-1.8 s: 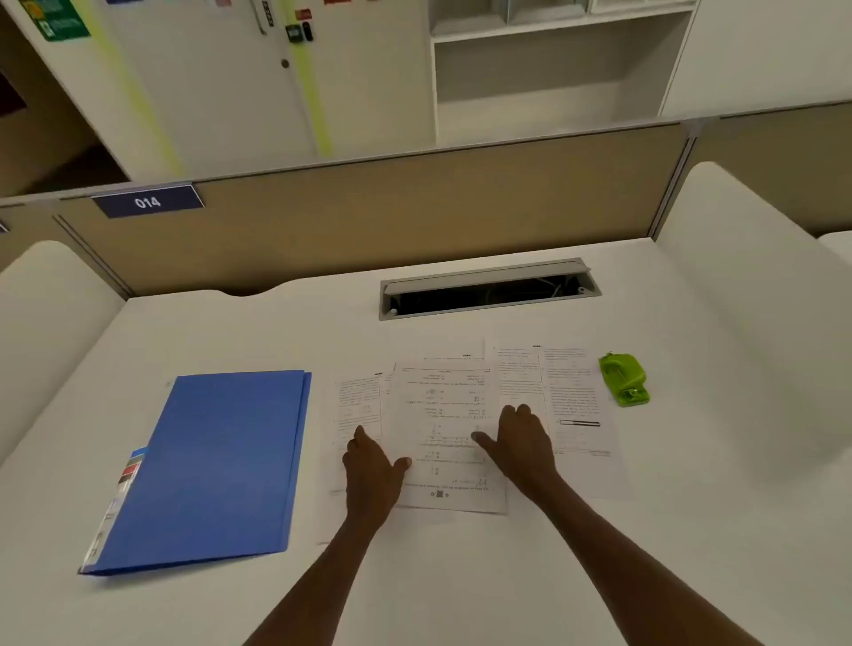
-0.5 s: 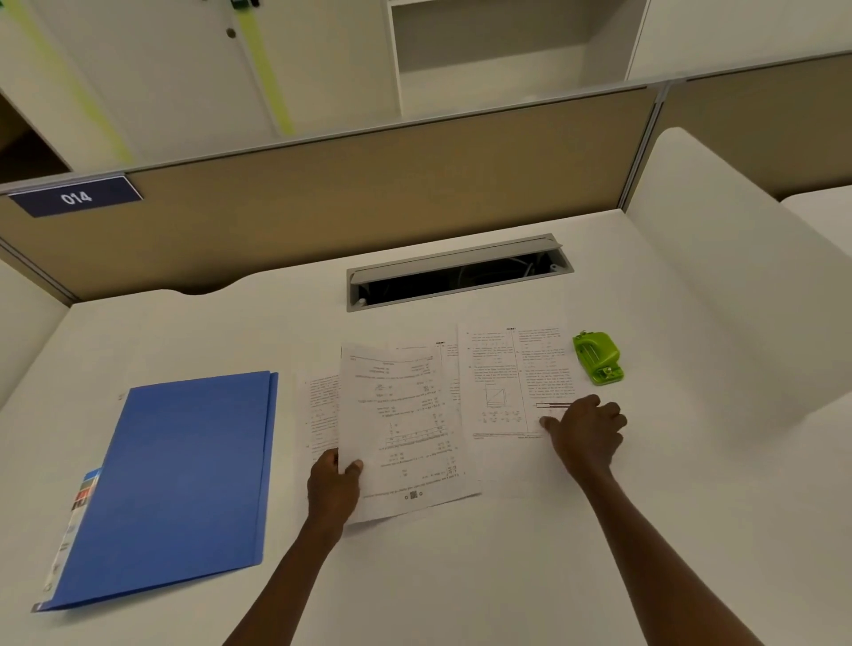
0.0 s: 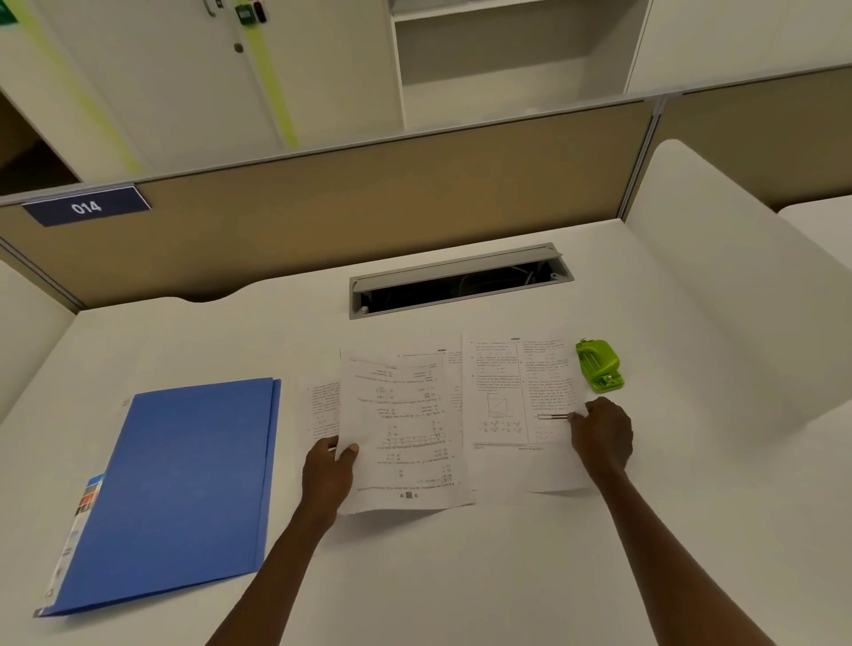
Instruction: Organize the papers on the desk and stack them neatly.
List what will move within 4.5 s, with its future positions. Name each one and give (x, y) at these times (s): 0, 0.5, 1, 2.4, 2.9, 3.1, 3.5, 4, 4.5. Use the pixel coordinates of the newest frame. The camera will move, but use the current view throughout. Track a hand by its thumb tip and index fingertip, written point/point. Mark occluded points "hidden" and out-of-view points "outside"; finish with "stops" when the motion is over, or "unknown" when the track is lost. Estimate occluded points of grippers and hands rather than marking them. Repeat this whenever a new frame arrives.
printed paper sheet: (402, 429) (359, 406) (348, 385) hidden hidden hidden hidden hidden hidden
printed paper sheet: (527, 410) (509, 376) (443, 372) (417, 397) (377, 411) (365, 410) (338, 414) (324, 416) (283, 407)
printed paper sheet: (453, 357) (453, 357) (453, 357) (453, 357) (453, 357) (464, 405) (463, 409) (477, 364) (388, 352)
left hand: (351, 444)/(342, 434) (310, 432)/(307, 419) (357, 416)/(360, 399) (362, 400)/(366, 384) (323, 414)/(322, 398) (308, 416)/(307, 399) (281, 423)/(281, 405) (271, 421)/(272, 403) (272, 405)/(278, 386)
right hand: (573, 416)/(588, 413) (572, 382)/(577, 380) (507, 372)/(509, 377) (478, 396)/(480, 382) (477, 430)/(518, 420) (474, 434)/(510, 421) (486, 426)/(526, 408) (526, 379)/(531, 387) (437, 359)/(436, 361)

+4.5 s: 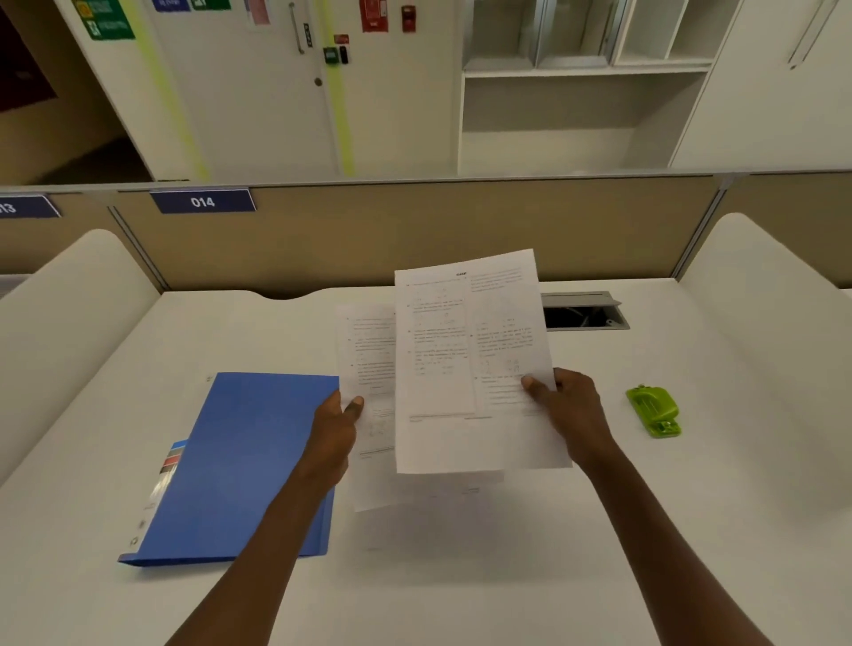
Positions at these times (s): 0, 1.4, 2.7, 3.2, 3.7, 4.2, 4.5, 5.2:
printed paper sheet: (475, 364) (353, 379) (341, 374) hidden hidden hidden hidden hidden
printed paper sheet: (419, 533) (419, 533) (484, 348) (417, 358) (426, 372) (433, 399) (431, 385) (432, 359)
left hand: (360, 397)/(364, 381) (335, 387)/(340, 373) (330, 377)/(334, 363) (363, 353)/(374, 347) (354, 349)/(384, 361) (389, 389)/(392, 378) (381, 390)/(383, 382) (387, 367)/(387, 357)
right hand: (524, 375)/(522, 378) (465, 448)/(494, 440) (548, 361)/(549, 379) (469, 363)/(474, 368) (468, 379)/(478, 367) (481, 388)/(485, 393) (483, 380)/(489, 383) (482, 371)/(484, 356)

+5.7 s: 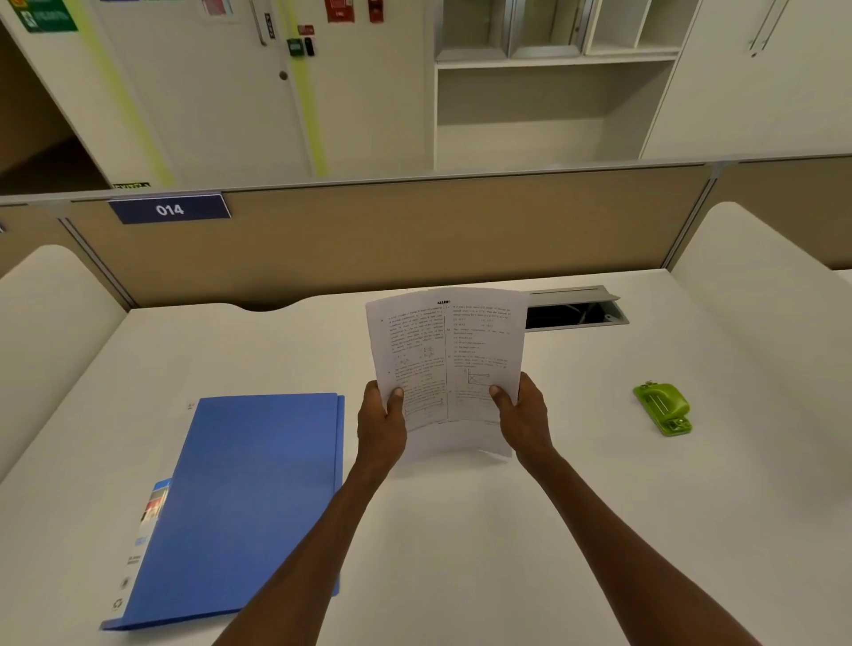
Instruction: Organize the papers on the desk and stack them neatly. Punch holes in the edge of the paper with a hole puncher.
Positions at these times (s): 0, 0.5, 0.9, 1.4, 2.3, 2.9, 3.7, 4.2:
printed paper sheet: (447, 373) (447, 376) (449, 382) (455, 374) (459, 393) (496, 436) (601, 443) (607, 439)
left hand: (397, 386)/(393, 380) (395, 386)/(394, 383) (398, 386)/(396, 385) (398, 384)/(397, 381) (412, 396)/(409, 393) (452, 438)/(452, 430) (553, 436)/(551, 430) (562, 433)/(558, 430)
right hand: (496, 387)/(499, 375) (496, 384)/(504, 381) (506, 384)/(508, 391) (514, 390)/(512, 390) (524, 393)/(523, 388) (567, 428)/(557, 412) (685, 390)/(692, 386) (671, 397)/(677, 404)

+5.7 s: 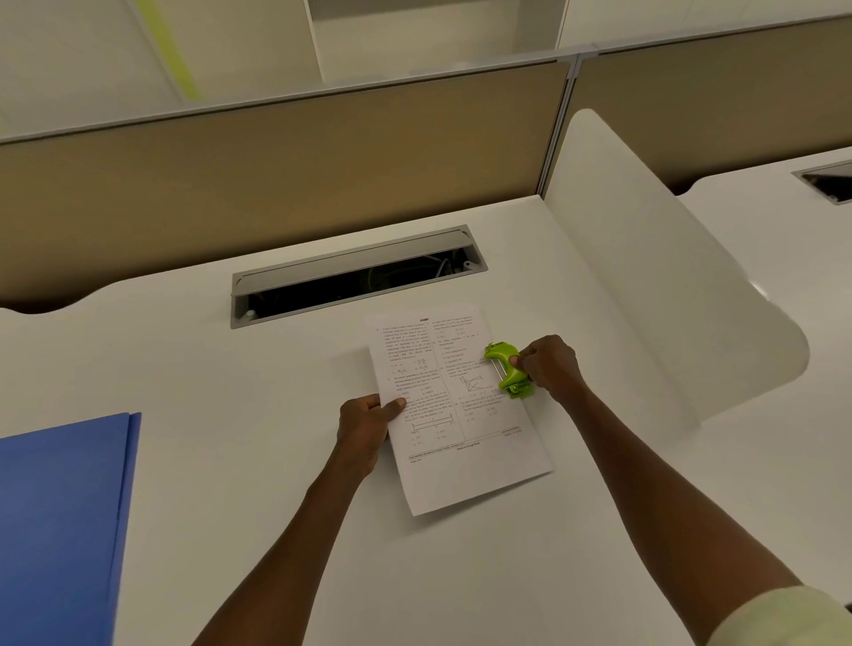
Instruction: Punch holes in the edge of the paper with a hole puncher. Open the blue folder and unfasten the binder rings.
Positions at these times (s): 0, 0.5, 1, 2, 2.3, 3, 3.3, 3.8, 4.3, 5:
printed paper sheet: (451, 405) (452, 411) (453, 410) (425, 421) (405, 422) (320, 462) (313, 464) (318, 466) (308, 468) (308, 468)
left hand: (403, 405)/(404, 398) (405, 407)/(405, 402) (403, 409)/(403, 404) (374, 422)/(375, 416) (350, 430)/(352, 424) (256, 465)/(259, 458) (250, 464)/(253, 460) (234, 472)/(210, 460) (183, 544)/(182, 534) outside
right hand: (509, 359)/(518, 365) (510, 359)/(530, 365) (507, 361)/(538, 362) (521, 362)/(532, 360) (511, 349)/(534, 356) (375, 431)/(380, 433) (375, 440)/(374, 454) (372, 432)/(377, 427) (343, 481)/(338, 477) (175, 600)/(170, 590)

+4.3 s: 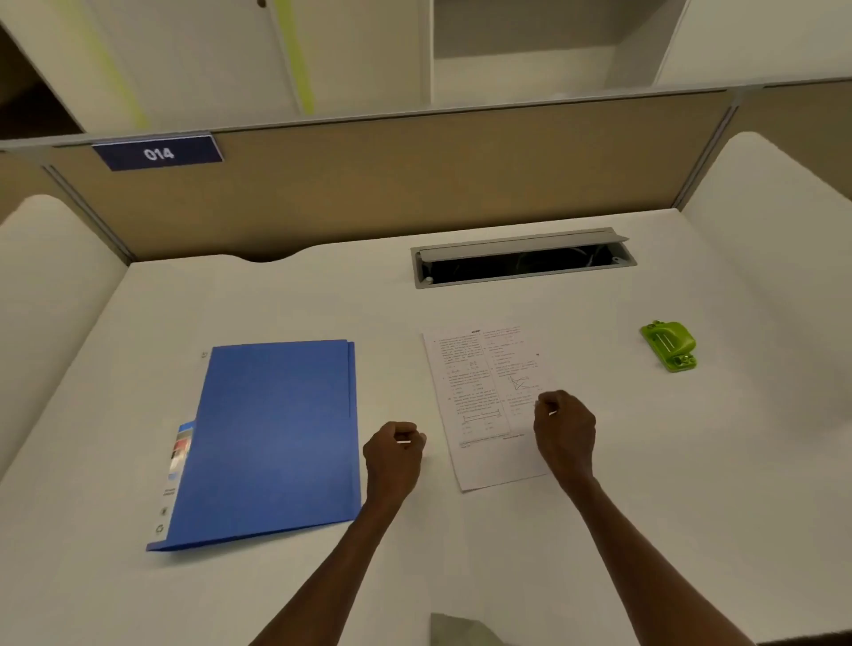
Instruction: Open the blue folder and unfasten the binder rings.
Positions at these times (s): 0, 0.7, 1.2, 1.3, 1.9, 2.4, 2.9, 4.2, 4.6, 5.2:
blue ring binder folder: (268, 440) (268, 440) (287, 430) (289, 431) (275, 429) (189, 452) (184, 455) (175, 456) stops
left hand: (420, 434)/(414, 428) (279, 471)/(275, 466) (274, 551)/(207, 463) (267, 548)/(211, 469) (202, 525)/(186, 480) (49, 546)/(95, 563) (132, 520)/(133, 528) (197, 505)/(191, 474) (193, 506)/(190, 481) (189, 505)/(170, 475)
right hand: (545, 405)/(538, 403) (420, 472)/(412, 466) (351, 486)/(346, 491) (355, 496)/(353, 503) (351, 485)/(347, 487) (316, 499)/(321, 505) (306, 503)/(326, 498) (238, 429)/(223, 408) (234, 423)/(217, 409) (223, 442)/(200, 408)

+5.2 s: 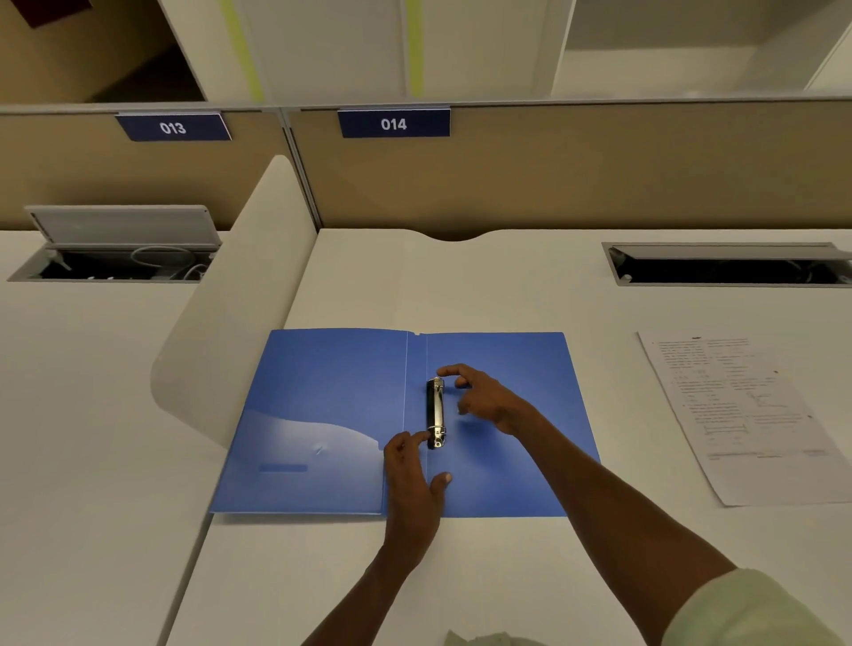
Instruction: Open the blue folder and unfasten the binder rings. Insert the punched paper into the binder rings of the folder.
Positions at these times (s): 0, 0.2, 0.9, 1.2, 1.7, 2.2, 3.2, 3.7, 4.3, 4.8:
left hand: (449, 470)/(426, 438) (442, 454)/(426, 429) (425, 424)/(428, 424) (427, 425)/(428, 424) (426, 426)/(427, 423) (429, 434)/(426, 425) (464, 443)/(455, 426) (615, 429)/(625, 421) (731, 445)/(724, 422) (720, 450)/(717, 448)
right hand: (464, 414)/(439, 377) (473, 419)/(446, 402) (467, 433)/(440, 422) (473, 431)/(442, 423) (479, 431)/(446, 424) (477, 439)/(453, 422) (538, 445)/(532, 414) (701, 421)/(712, 413) (772, 418)/(828, 421) (762, 418)/(820, 416)

